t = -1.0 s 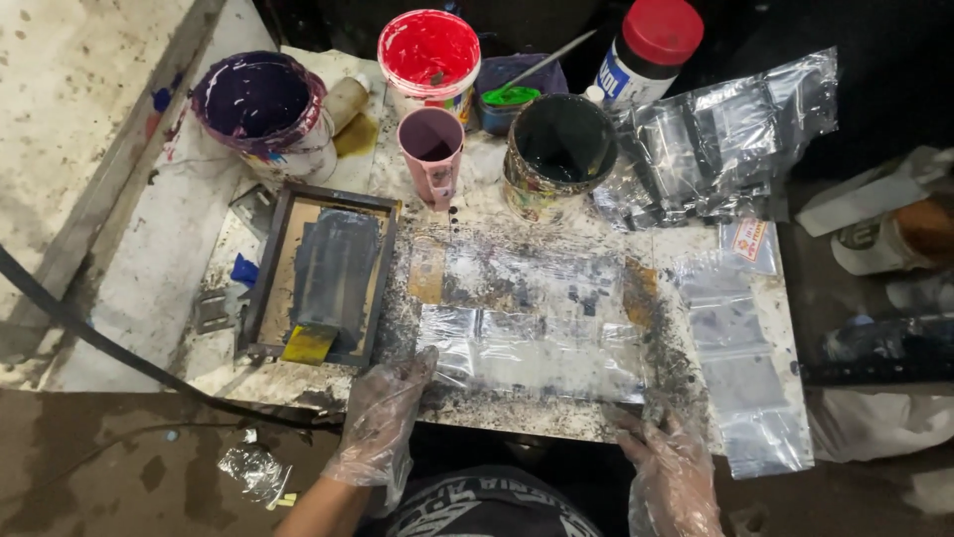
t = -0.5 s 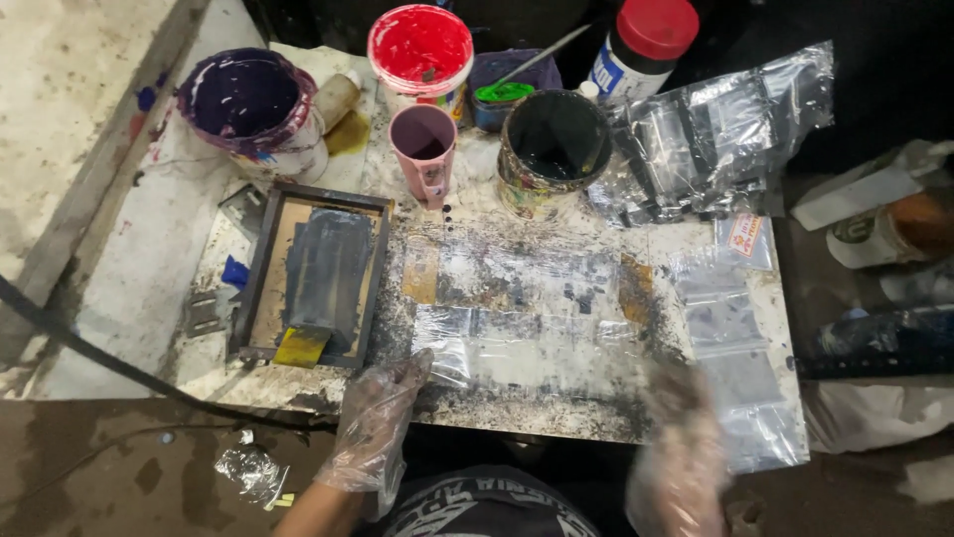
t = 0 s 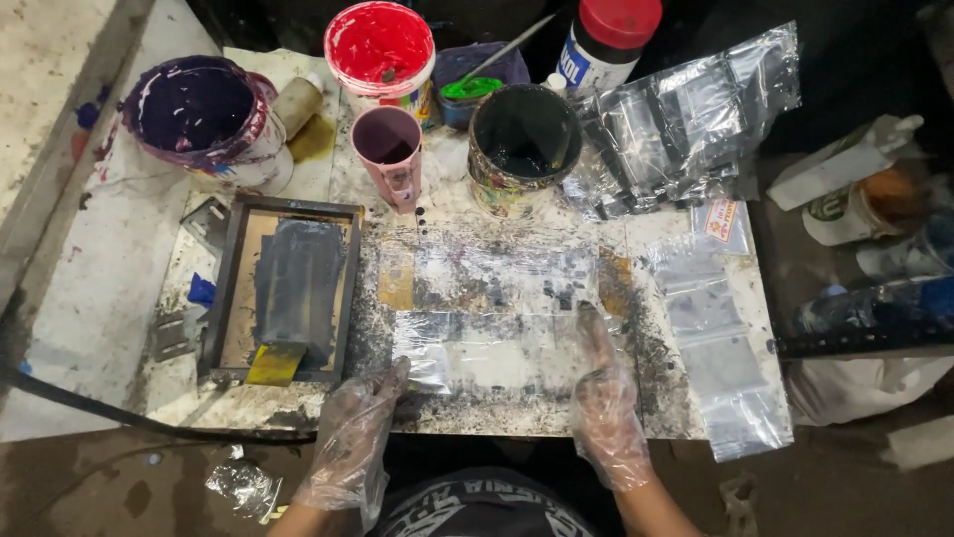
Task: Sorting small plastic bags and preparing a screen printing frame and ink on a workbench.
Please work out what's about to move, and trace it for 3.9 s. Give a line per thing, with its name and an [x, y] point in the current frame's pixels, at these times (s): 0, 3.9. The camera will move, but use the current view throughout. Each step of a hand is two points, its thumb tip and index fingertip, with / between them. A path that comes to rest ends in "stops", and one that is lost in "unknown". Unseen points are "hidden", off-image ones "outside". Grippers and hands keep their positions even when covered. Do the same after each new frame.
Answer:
left hand: [370, 373]/[409, 364] [541, 418]/[572, 383]
right hand: [581, 372]/[593, 327] [631, 387]/[656, 382]

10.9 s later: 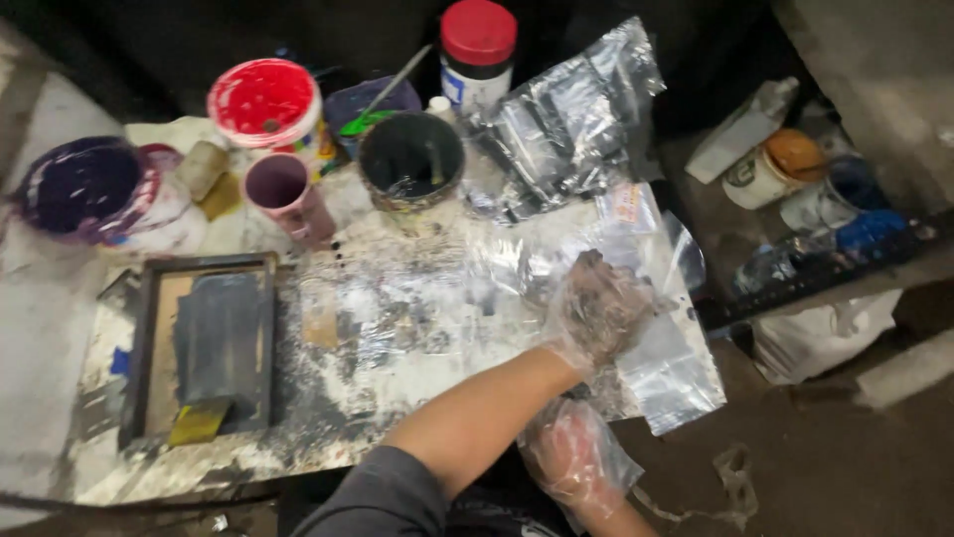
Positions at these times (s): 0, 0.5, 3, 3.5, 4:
strip of small clear plastic bags: [589, 276] [646, 296] [636, 322] stops
left hand: [635, 279]/[636, 290] [676, 255]/[699, 251] [366, 400]/[371, 346] [381, 392]/[351, 340] [419, 433]/[382, 363]
right hand: [555, 422]/[557, 413] [576, 441]/[560, 423] [558, 391]/[518, 381] [552, 409]/[538, 375] [522, 378]/[498, 403]

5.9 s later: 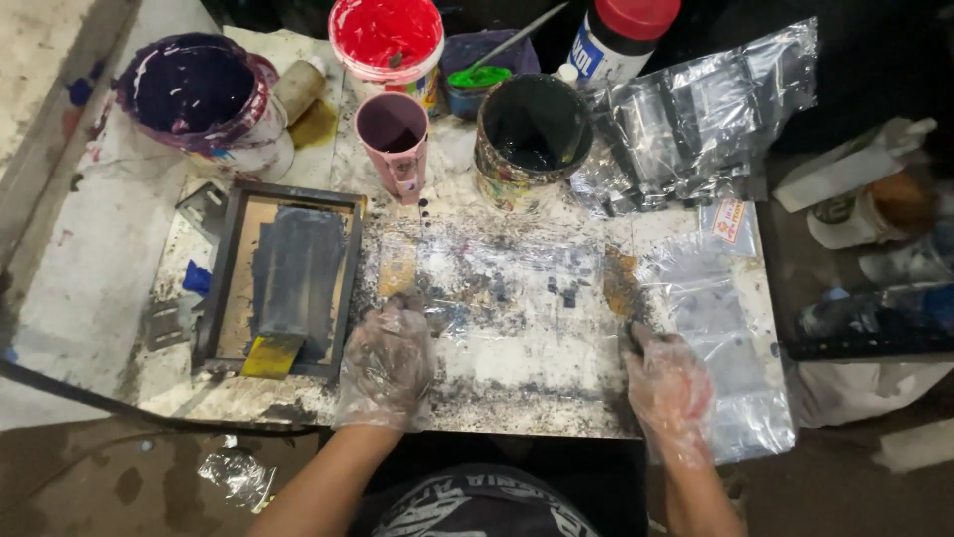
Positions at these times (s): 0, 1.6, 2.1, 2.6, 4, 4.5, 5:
left hand: [415, 337]/[408, 307] [393, 366]/[381, 335] [426, 334]/[406, 326] [467, 383]/[442, 336] [475, 401]/[435, 332] [432, 396]/[367, 333] [213, 302]/[171, 268]
right hand: [636, 331]/[668, 334] [646, 339]/[650, 321] [659, 331]/[665, 318] [612, 305]/[644, 303] [590, 388]/[597, 353] [587, 400]/[607, 356] [635, 384]/[601, 360]

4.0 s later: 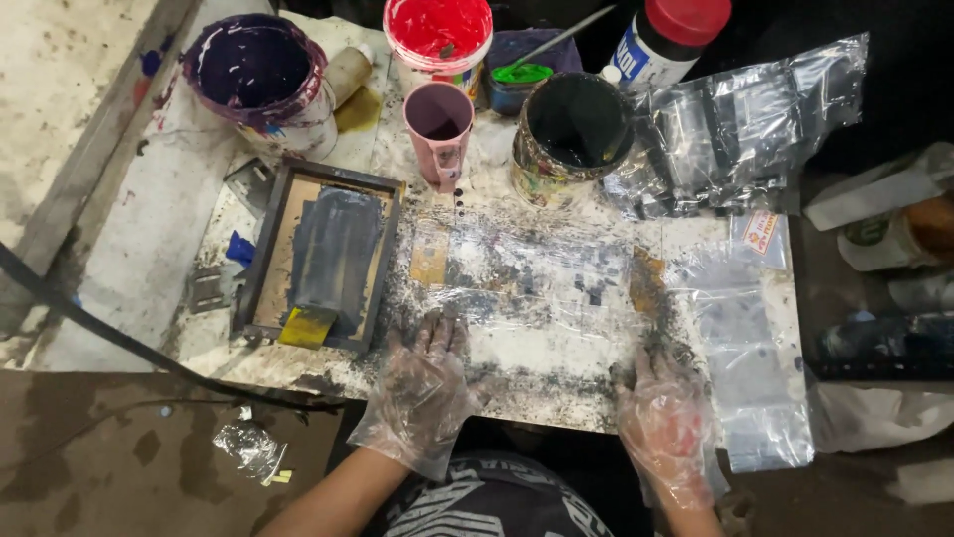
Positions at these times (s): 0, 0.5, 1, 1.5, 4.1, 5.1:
wooden screen printing frame with yellow squeegee: [322, 257] [322, 257] [342, 258] [371, 291] [596, 330] [609, 334]
left hand: [501, 392]/[467, 321] [465, 381]/[409, 314] [262, 275]/[229, 239] [274, 349]/[284, 324] [513, 360]/[546, 343] [546, 349]/[552, 319]
right hand: [614, 389]/[624, 355] [609, 401]/[631, 360] [658, 390]/[625, 364] [606, 391]/[610, 368] [649, 431]/[658, 400] [725, 431]/[698, 405]

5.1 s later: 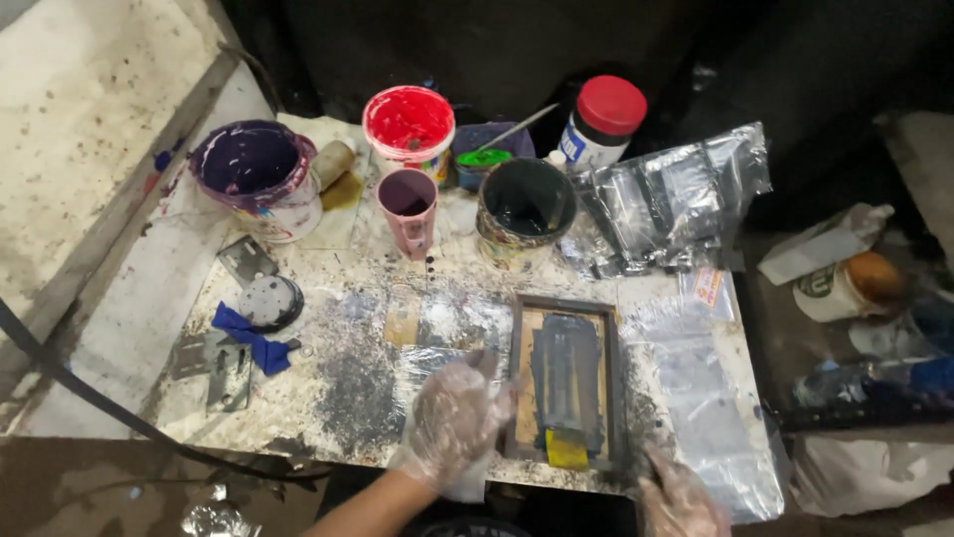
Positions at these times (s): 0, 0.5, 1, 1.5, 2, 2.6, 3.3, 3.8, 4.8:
left hand: [491, 394]/[499, 366] [407, 358]/[434, 330] [435, 440]/[452, 411] [459, 440]/[488, 428] [473, 436]/[493, 435] [482, 448]/[501, 443] [478, 462]/[479, 447] [473, 423]/[465, 412] [487, 426]/[491, 413]
right hand: [676, 472]/[648, 446] [624, 462]/[627, 437] [608, 431]/[610, 447] [609, 442]/[602, 434] [609, 445]/[611, 466] [609, 445]/[617, 473] [605, 445]/[613, 454] [611, 449]/[616, 451] [601, 452]/[616, 464]

